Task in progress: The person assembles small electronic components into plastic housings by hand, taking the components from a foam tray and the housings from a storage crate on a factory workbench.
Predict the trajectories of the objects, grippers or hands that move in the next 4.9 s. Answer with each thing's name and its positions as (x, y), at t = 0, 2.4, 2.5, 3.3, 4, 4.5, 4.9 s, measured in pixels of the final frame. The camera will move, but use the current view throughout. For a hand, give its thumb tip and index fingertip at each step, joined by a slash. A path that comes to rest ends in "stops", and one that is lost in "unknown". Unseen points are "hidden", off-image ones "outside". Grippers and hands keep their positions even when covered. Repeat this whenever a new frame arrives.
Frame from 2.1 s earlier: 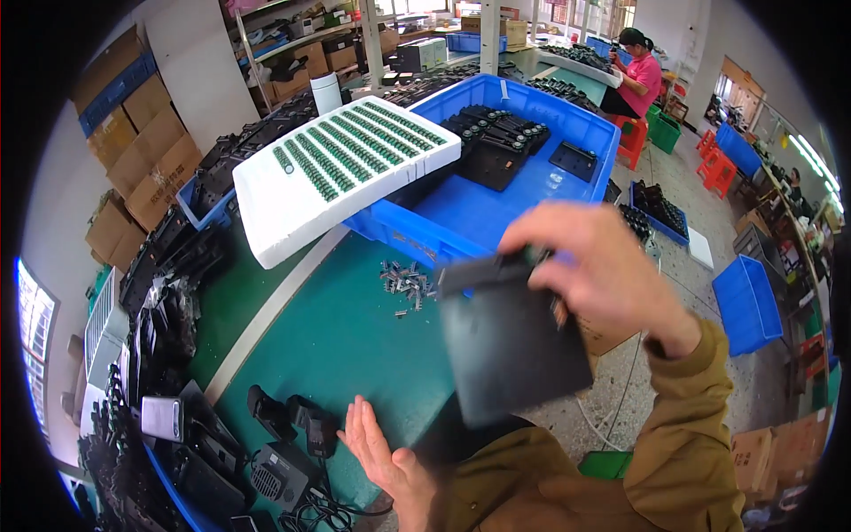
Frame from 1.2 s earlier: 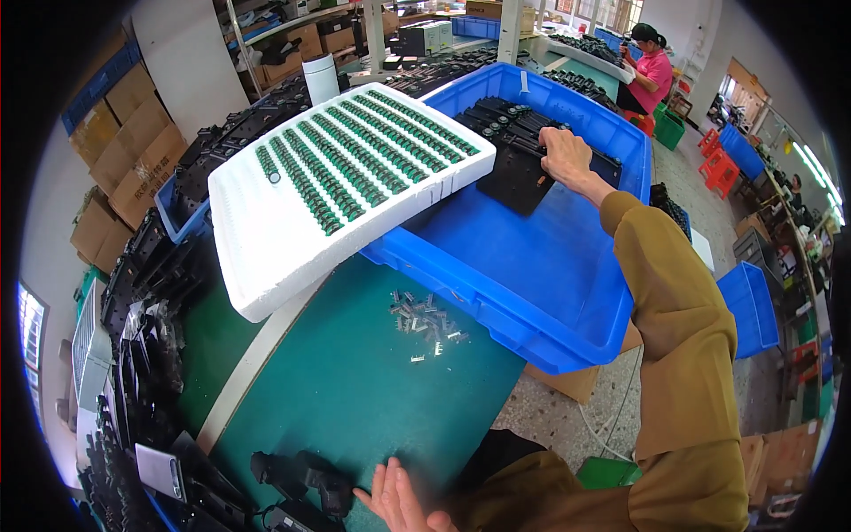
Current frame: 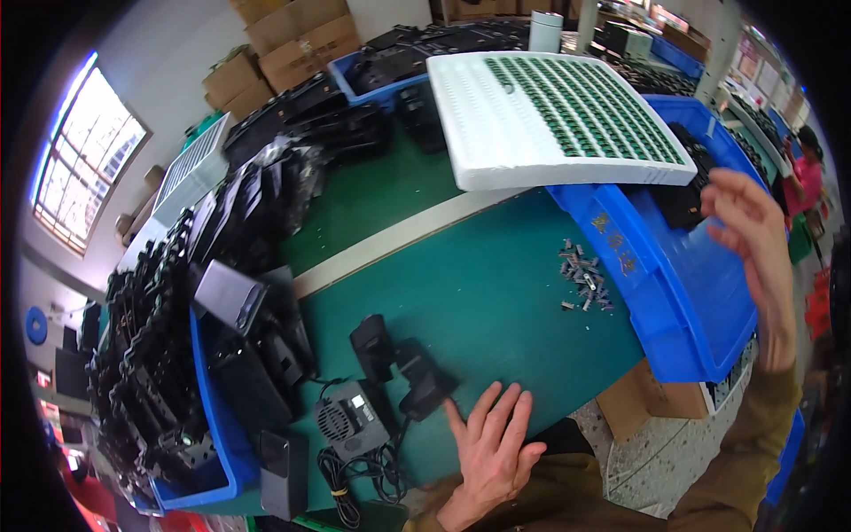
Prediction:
white foam tray of green components: (558, 122) (442, 188) (434, 195) (414, 241) (422, 234) (424, 240) (427, 241)
left hand: (548, 440)/(523, 393) (553, 423)/(534, 389) (554, 423)/(534, 389) (560, 425)/(537, 390) (555, 426)/(540, 398) (539, 430)/(534, 408) (466, 431)/(455, 409)
right hand: (718, 198)/(709, 175) (536, 257)/(499, 210) (526, 267)/(488, 217) (458, 290)/(443, 268) (449, 285)/(438, 265) (464, 295)/(453, 280) (479, 287)/(468, 271)

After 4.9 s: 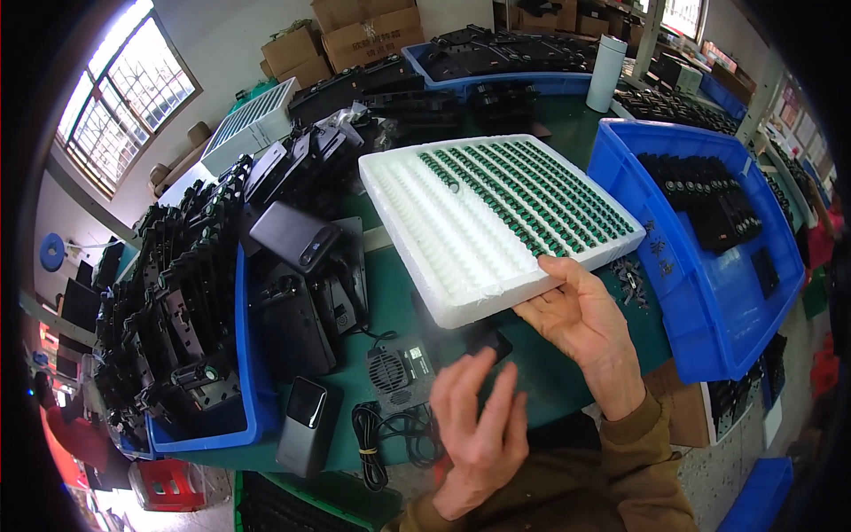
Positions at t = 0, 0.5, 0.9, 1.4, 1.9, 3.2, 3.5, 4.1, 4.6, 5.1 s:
white foam tray of green components: (495, 218) (496, 217) (494, 217) (492, 215) (499, 215) (475, 211) (478, 208) (486, 202) (496, 189) (492, 200)
left hand: (511, 397)/(510, 370) (499, 348)/(472, 303) (486, 329)/(456, 295) (449, 329)/(418, 299) (427, 311)/(391, 286) (449, 365)/(404, 299) (440, 360)/(402, 301) (445, 346)/(404, 283) (423, 278)/(386, 247) (427, 279)/(399, 238)
right hand: (546, 260)/(530, 249) (544, 257)/(527, 246) (541, 255)/(524, 246) (518, 257)/(500, 254) (523, 266)/(497, 264) (542, 127)/(544, 134) (538, 122)/(540, 121) (526, 112)/(540, 108) (525, 109)/(539, 104) (528, 109)/(539, 99)

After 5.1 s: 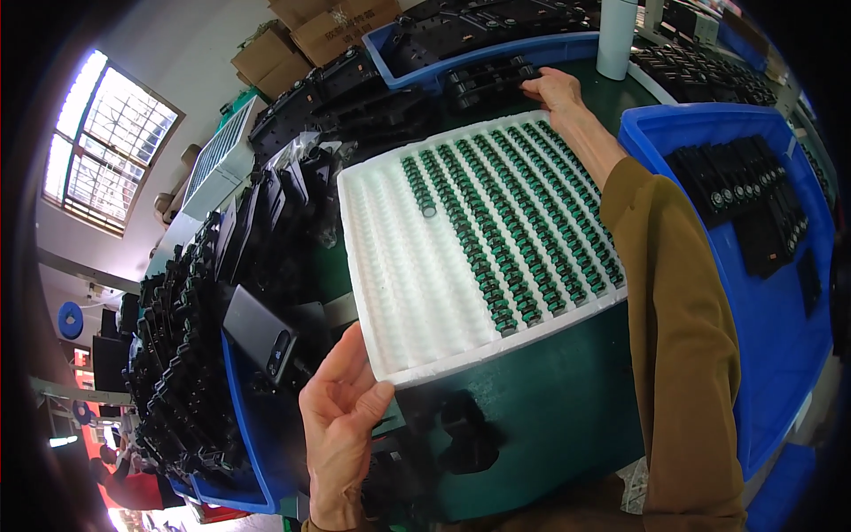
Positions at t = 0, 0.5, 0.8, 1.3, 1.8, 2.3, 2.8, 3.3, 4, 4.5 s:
white foam tray of green components: (481, 239) (490, 233) (489, 235) (497, 228) stops
black plastic housing plate: (489, 74) (489, 74) (489, 74) (489, 74) (489, 74) (483, 82) (546, 167) (565, 409) (554, 394) (554, 394)
left hand: (395, 385)/(365, 324) (398, 369)/(389, 321) (387, 368)/(378, 329) outside/(591, 502) (585, 475)/(614, 444) (583, 481)/(613, 445) (582, 469)/(606, 453) (583, 479)/(595, 474) (564, 441)/(569, 416) (568, 443)/(570, 418)
right hand: (522, 88)/(536, 70) (524, 84)/(535, 66) (533, 92)/(541, 73) (550, 98)/(545, 79) (525, 105)/(511, 98) (514, 84)/(503, 81) (641, 170)/(641, 172) (611, 381)/(625, 397) (652, 330)/(639, 306) (706, 169)/(689, 150)

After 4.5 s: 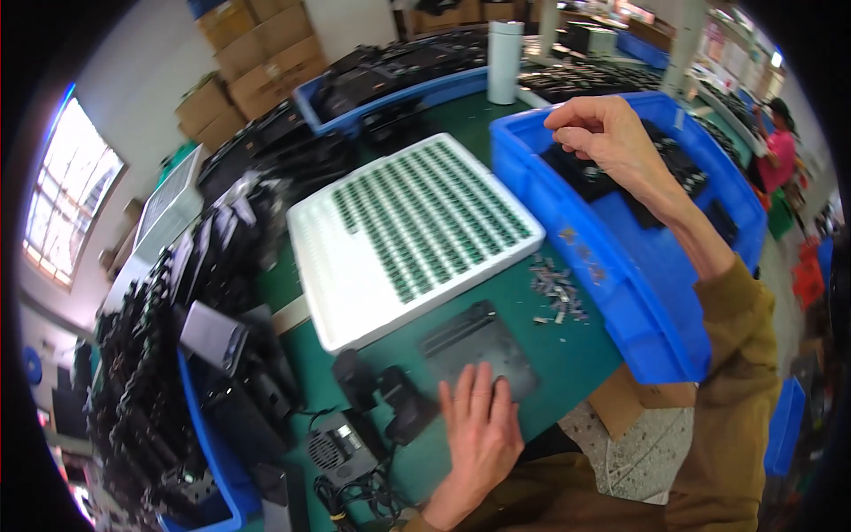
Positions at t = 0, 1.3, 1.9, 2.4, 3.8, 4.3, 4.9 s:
small round green component: hidden (353, 191) (473, 309) stops
right hand: (558, 140)/(544, 132) (353, 205)/(351, 197) (476, 309)/(474, 295) (480, 316)/(480, 302) (477, 320)/(484, 303) (494, 313)/(483, 293) (496, 312)/(490, 298)

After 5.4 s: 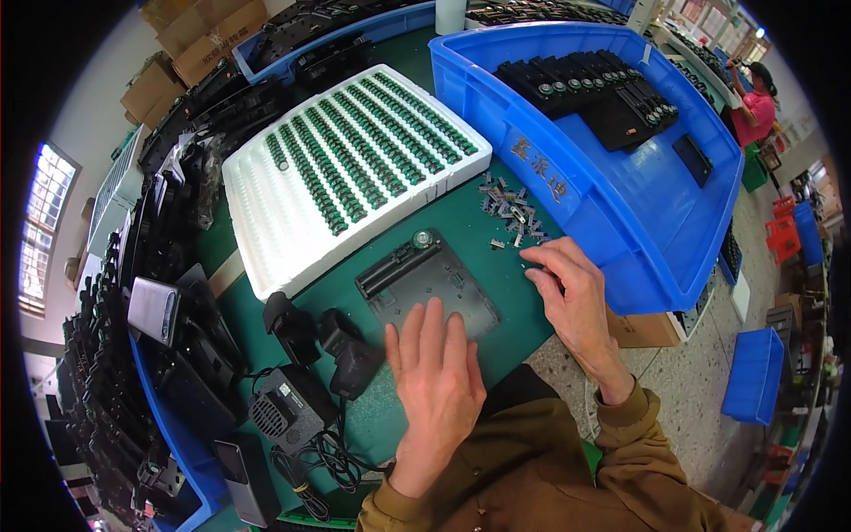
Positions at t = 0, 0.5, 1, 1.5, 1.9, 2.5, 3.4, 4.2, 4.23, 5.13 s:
black plastic housing plate: (425, 290) (425, 290) (425, 290) (425, 290) (425, 290) (425, 290) (425, 290) (427, 292) (428, 293) (485, 326)
small round green component: (423, 239) (423, 239) (423, 239) (423, 239) (423, 239) (423, 239) (423, 239) (423, 239) (423, 239) (508, 259)
small metal clip: (497, 245) (495, 258) (492, 267) (494, 279) (502, 277) (460, 275) (462, 279) (462, 276) (462, 276) (524, 308)
left hand: (463, 350)/(456, 318) (467, 350)/(454, 318) (467, 350)/(456, 318) (468, 349)/(455, 318) (468, 348)/(455, 318) (470, 349)/(461, 317) (472, 349)/(463, 317) (470, 349)/(461, 319) (470, 349)/(461, 319) (490, 407)/(429, 329)
right hand: (532, 274)/(527, 256) (501, 262)/(497, 250) (503, 270)/(490, 258) (503, 284)/(492, 272) (507, 282)/(495, 266) (467, 287)/(461, 268) (470, 284)/(459, 272) (455, 249)/(431, 224) (455, 249)/(431, 224) (527, 277)/(511, 241)

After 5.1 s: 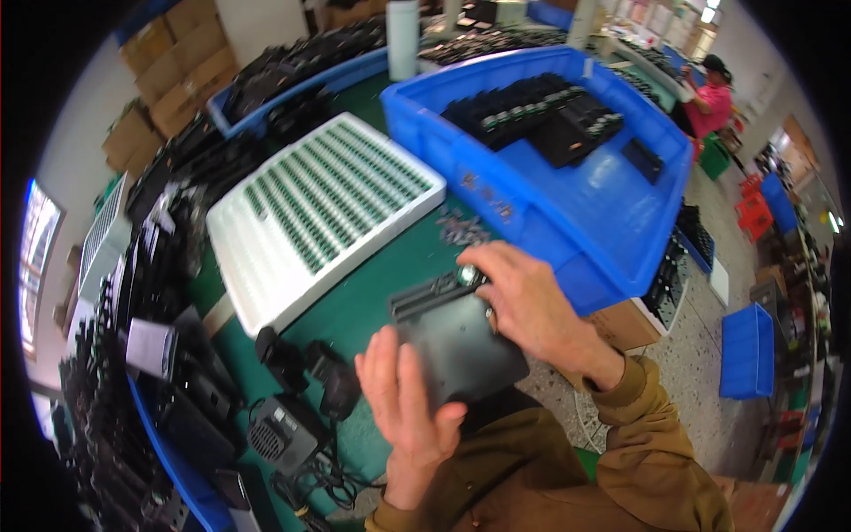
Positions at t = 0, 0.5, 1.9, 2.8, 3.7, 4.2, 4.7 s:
black plastic housing plate: (457, 340) (606, 242) (562, 143) (566, 127) stops
small round green component: (468, 275) (658, 173) hidden hidden hidden hidden hidden
small metal clip: (491, 319) (652, 239) (573, 157) hidden hidden hidden hidden
left hand: (465, 407)/(404, 344) (438, 390)/(396, 333) (458, 371)/(425, 334) (477, 359)/(458, 328) (490, 375)/(478, 340) (490, 379)/(473, 343) unknown
right hand: (490, 292)/(470, 260) (656, 201)/(654, 165) (588, 146)/(599, 134) (426, 332)/(410, 317) (263, 126)/(265, 117) (353, 97)/(347, 94) (352, 105)/(361, 99)

